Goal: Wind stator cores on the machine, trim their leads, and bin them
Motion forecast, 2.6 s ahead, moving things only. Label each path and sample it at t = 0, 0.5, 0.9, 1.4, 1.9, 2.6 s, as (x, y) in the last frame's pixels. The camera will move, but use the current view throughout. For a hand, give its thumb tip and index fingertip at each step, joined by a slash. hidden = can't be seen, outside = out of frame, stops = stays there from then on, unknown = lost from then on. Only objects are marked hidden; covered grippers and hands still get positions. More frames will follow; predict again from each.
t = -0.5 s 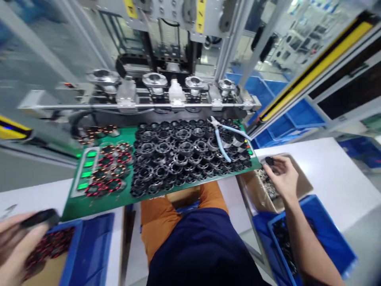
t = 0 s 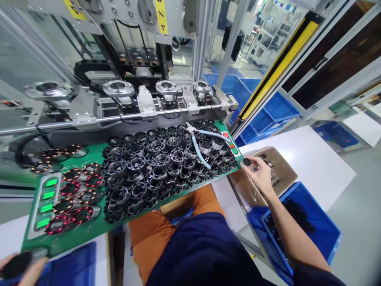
bare stator core: hidden (112, 82) (162, 76) (166, 80) (166, 87) (166, 87)
bare stator core: (248, 163) (230, 82) (205, 78) (202, 80) (198, 86) (198, 86)
right hand: (242, 164)/(246, 159) (224, 94)/(222, 82) (204, 89)/(200, 79) (204, 88)/(198, 81) (203, 96)/(194, 77) (131, 169)/(138, 164)

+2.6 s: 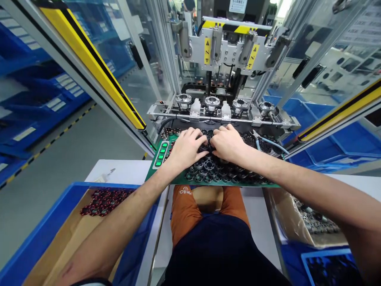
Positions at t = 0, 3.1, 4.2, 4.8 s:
bare stator core: hidden (157, 114) (181, 90) (184, 99)
bare stator core: hidden (292, 112) (213, 93) (211, 101)
left hand: (206, 152)/(204, 145) (168, 108)/(159, 99) (181, 97)/(185, 93) (185, 103)/(185, 93)
right hand: (213, 148)/(215, 147) (290, 121)/(295, 107) (212, 99)/(208, 94) (204, 110)/(206, 96)

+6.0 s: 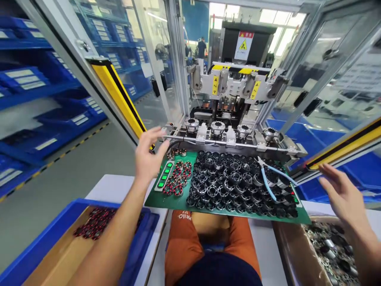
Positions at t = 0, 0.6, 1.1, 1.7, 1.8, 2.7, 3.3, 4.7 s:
red-wound stator: (178, 191) (180, 191) (185, 232) (229, 255) (232, 246) (236, 244) (235, 254) (224, 248)
left hand: (171, 142)/(169, 133) (183, 196)/(190, 188) (190, 244)/(175, 226) (224, 263)/(224, 246) (219, 258)/(222, 254) (227, 241)/(226, 246) (229, 241)/(229, 249) (233, 250)/(225, 238)

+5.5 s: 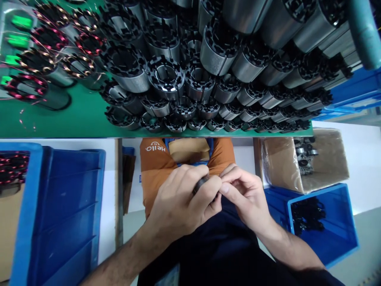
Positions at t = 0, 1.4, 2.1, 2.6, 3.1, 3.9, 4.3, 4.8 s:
red-wound stator: (204, 187) (229, 203) (222, 197) (220, 195) (220, 194) (152, 154) (170, 26) (171, 24)
left hand: (214, 186)/(218, 182) (229, 207)/(232, 195) (225, 200)/(229, 189) (225, 201)/(227, 186) (224, 202)/(233, 192) (166, 162)/(160, 160) (190, 50)/(178, 14) (50, 95)/(39, 92)
right hand: (217, 186)/(217, 188) (236, 216)/(248, 218) (245, 212)/(269, 210) (240, 214)/(259, 210) (236, 211)/(243, 213) (255, 194)/(258, 196) (228, 204)/(226, 205) (216, 201)/(213, 208)

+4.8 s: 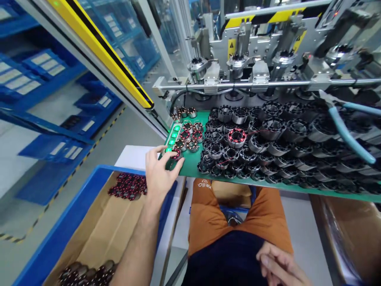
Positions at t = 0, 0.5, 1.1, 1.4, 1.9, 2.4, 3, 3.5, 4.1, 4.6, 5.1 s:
red-wound stator: (175, 155) (248, 225) (273, 225) (263, 220) (262, 230) (259, 236) (252, 233) (253, 237) (254, 242) (261, 243) (260, 250)
small metal snips: (233, 219) (234, 219) (237, 218) (237, 219) (238, 215) hidden hidden hidden hidden (247, 218) hidden
left hand: (180, 158)/(176, 156) (249, 235)/(244, 214) (236, 215)/(236, 218) (250, 220)/(250, 221) (256, 215)/(256, 224) (268, 251)/(260, 217) (269, 231)/(257, 219) (271, 236)/(260, 222) (261, 237)/(262, 233) (270, 267)/(246, 215) (263, 254)/(268, 241)
right hand: (261, 253)/(258, 266) (245, 229)/(242, 201) (269, 231)/(263, 204) (258, 227)/(260, 199) (263, 235)/(262, 199) (261, 239)/(256, 199) (272, 233)/(277, 221) (272, 238)/(274, 237) (263, 239)/(265, 237) (272, 244)/(277, 250) (291, 260)/(283, 248)

